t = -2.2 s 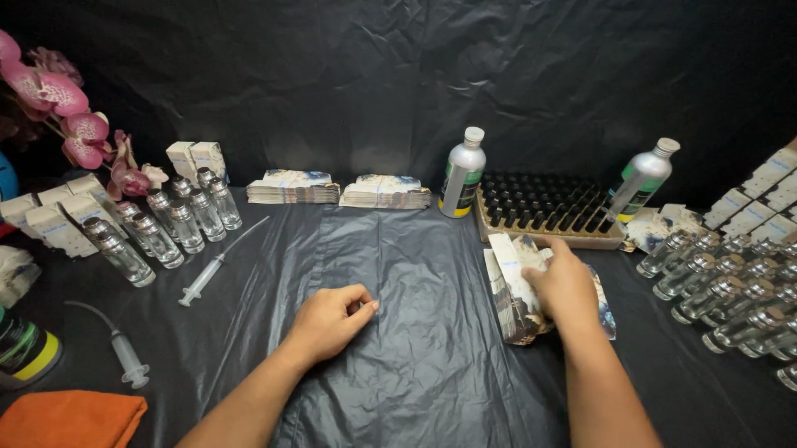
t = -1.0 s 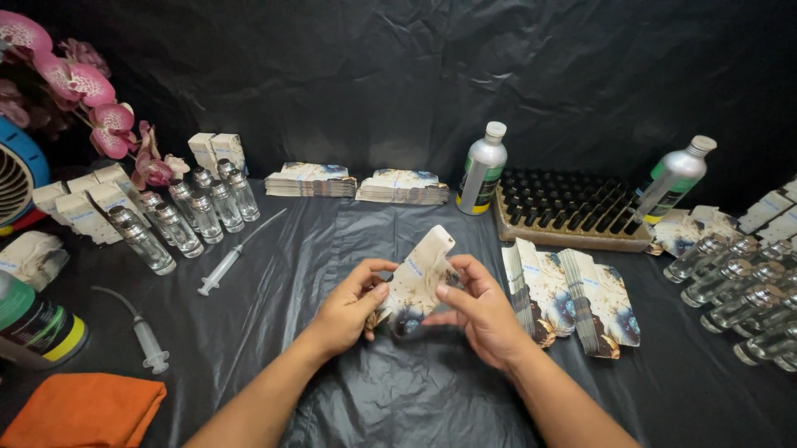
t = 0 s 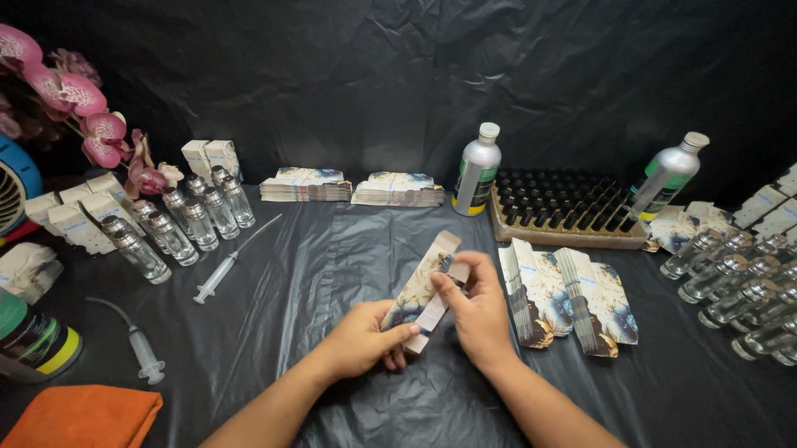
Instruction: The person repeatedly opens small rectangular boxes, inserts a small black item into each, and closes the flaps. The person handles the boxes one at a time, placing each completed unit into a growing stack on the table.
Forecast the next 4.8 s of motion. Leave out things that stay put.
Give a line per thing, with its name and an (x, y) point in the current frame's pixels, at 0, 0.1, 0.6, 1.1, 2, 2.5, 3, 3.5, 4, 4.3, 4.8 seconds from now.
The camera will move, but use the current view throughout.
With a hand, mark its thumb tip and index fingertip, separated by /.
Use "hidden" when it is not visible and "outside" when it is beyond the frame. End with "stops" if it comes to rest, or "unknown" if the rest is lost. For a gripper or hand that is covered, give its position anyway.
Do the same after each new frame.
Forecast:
floral printed cardboard box: (426, 295) (426, 287) (427, 292) (424, 291) (423, 293) (422, 290) (419, 287) (418, 302) (415, 269) (410, 292) (417, 300)
left hand: (418, 329)/(413, 332) (413, 323)/(410, 323) (415, 326)/(414, 334) (412, 320)/(409, 330) (413, 323)/(405, 335) (408, 316)/(401, 331) (407, 319)/(403, 329) (409, 328)/(403, 339) (366, 272)/(371, 262) (380, 287)/(389, 278) (381, 287)/(378, 246)
right hand: (437, 277)/(451, 263) (424, 289)/(463, 244) (426, 294)/(426, 287) (411, 302)/(406, 292) (418, 295)/(413, 289) (406, 308)/(403, 302) (406, 308)/(402, 299) (446, 271)/(453, 285) (448, 267)/(507, 237) (408, 322)/(404, 276) (409, 324)/(418, 272)

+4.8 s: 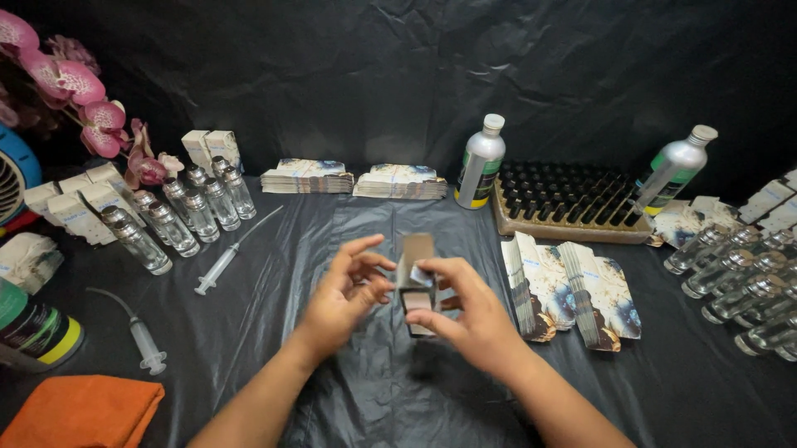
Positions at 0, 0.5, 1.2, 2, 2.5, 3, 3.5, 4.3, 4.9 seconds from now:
floral printed cardboard box: (418, 296) (421, 308) (422, 331) (423, 337) (424, 337) (424, 337) (424, 336) (419, 327) (417, 326)
left hand: (382, 283)/(380, 241) (411, 326)/(416, 267) (418, 338)/(423, 289) (418, 346)/(427, 296) (418, 344)/(425, 296) (418, 343)/(426, 294) (418, 344)/(427, 294) (412, 335)/(416, 284) (412, 329)/(405, 280)
right hand: (410, 320)/(420, 268) (416, 312)/(425, 279) (430, 259)/(423, 263) (423, 268)/(422, 263) (424, 269)/(421, 263) (429, 266)/(421, 260) (430, 267)/(424, 263) (437, 282)/(419, 273) (438, 289)/(421, 284)

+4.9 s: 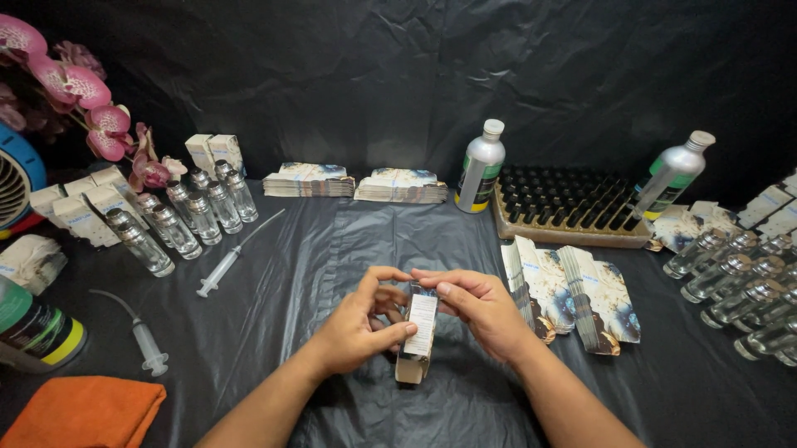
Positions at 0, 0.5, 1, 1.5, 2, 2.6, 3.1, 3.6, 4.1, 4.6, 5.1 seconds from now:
floral printed cardboard box: (418, 327) (406, 298) (424, 277) (423, 292) (417, 312) (421, 322) (428, 338) stops
left hand: (413, 330)/(407, 282) (398, 302)/(396, 259) (402, 308)/(386, 262) (417, 331)/(404, 268) (414, 329)/(415, 270) (416, 335)/(422, 283) (423, 349)/(433, 304) stops
right hand: (439, 290)/(422, 286) (413, 329)/(419, 256) (442, 279)/(480, 224) (422, 298)/(427, 255) (415, 316)/(422, 272) (442, 283)/(433, 279) (431, 276)/(433, 276) (425, 275)/(424, 269) (423, 278)/(425, 272) (432, 273)/(424, 267) (430, 276)/(424, 269)

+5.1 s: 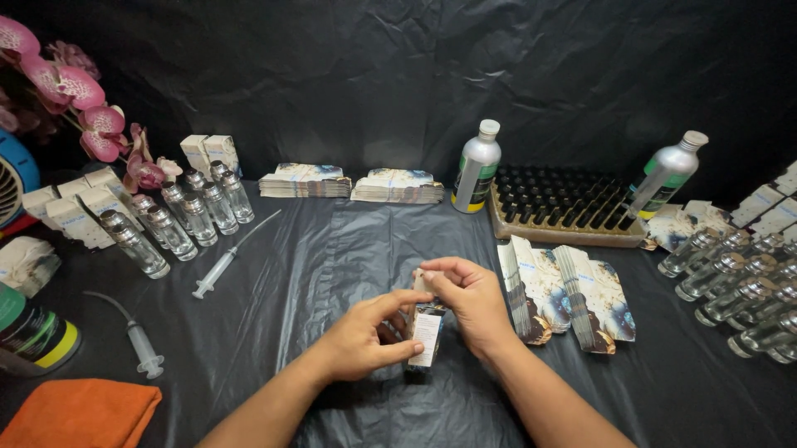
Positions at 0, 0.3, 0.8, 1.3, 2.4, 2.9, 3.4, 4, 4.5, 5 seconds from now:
floral printed cardboard box: (423, 339) (425, 339) (422, 338) (417, 330) (413, 317) (409, 313) (407, 305) (405, 293) stops
small glass bottle with black cap: hidden hidden hidden hidden hidden hidden hidden hidden (646, 172) (450, 217)
left hand: (419, 347)/(431, 302) (420, 348)/(432, 304) (418, 347)/(432, 302) (413, 340)/(421, 282) (412, 328)/(397, 257) (407, 320)/(400, 270) (405, 313)/(399, 263) (402, 302)/(398, 258) (400, 301)/(395, 257) (402, 296)/(397, 254)
right hand: (427, 275)/(421, 269) (422, 275)/(423, 271) (432, 276)/(423, 269) (423, 300)/(416, 255) (432, 277)/(431, 241) (439, 272)/(438, 237) (609, 193)/(607, 175) (636, 189)/(625, 184) (656, 159)/(659, 147) (461, 197)/(454, 182)

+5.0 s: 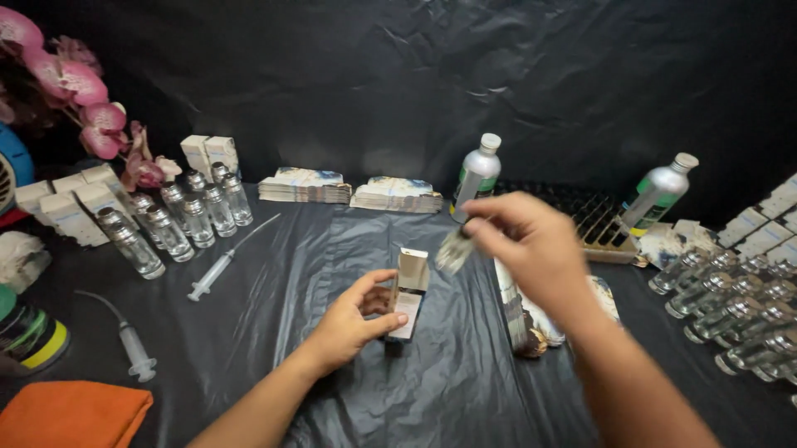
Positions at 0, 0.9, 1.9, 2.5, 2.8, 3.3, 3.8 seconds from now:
small glass bottle with black cap: (458, 245) (403, 272) hidden hidden hidden hidden hidden
left hand: (404, 319)/(399, 275) (398, 319)/(391, 275) (402, 323)/(399, 267) (402, 325)/(404, 285) (403, 326)/(399, 282) (402, 328)/(391, 282) (389, 313)/(379, 259)
right hand: (469, 226)/(463, 210) (409, 275)/(400, 259) (414, 304)/(411, 285) (412, 304)/(427, 251) (423, 278)/(407, 274) (421, 284)/(406, 281) (399, 318)/(408, 261)

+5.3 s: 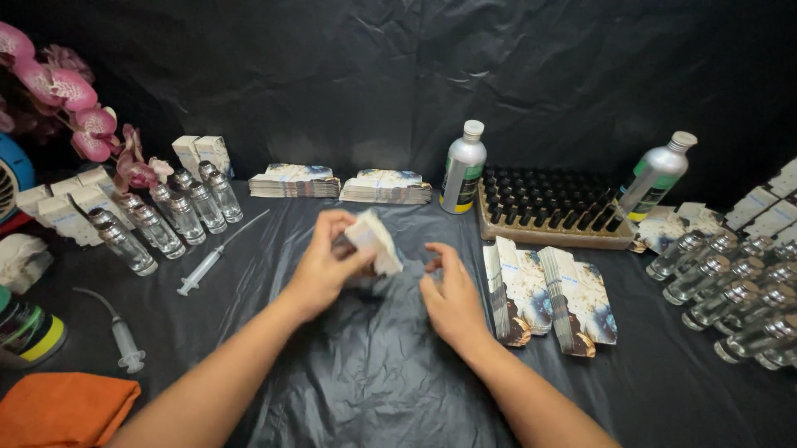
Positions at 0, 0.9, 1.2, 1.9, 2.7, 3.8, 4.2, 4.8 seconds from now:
floral printed cardboard box: (371, 245) (426, 192) stops
left hand: (374, 253)/(352, 223) (420, 199)/(423, 181) (417, 198)/(421, 181) (416, 200)/(421, 179) (416, 199)/(423, 177) (377, 283)/(382, 243) (377, 295)/(385, 261) (379, 299)/(386, 266)
right hand: (428, 280)/(427, 248) (430, 285)/(429, 266) (430, 286)/(428, 266) (430, 287)/(427, 276) (429, 287)/(426, 277) (536, 247)/(544, 243) (574, 276)/(605, 261) (580, 256)/(597, 244)

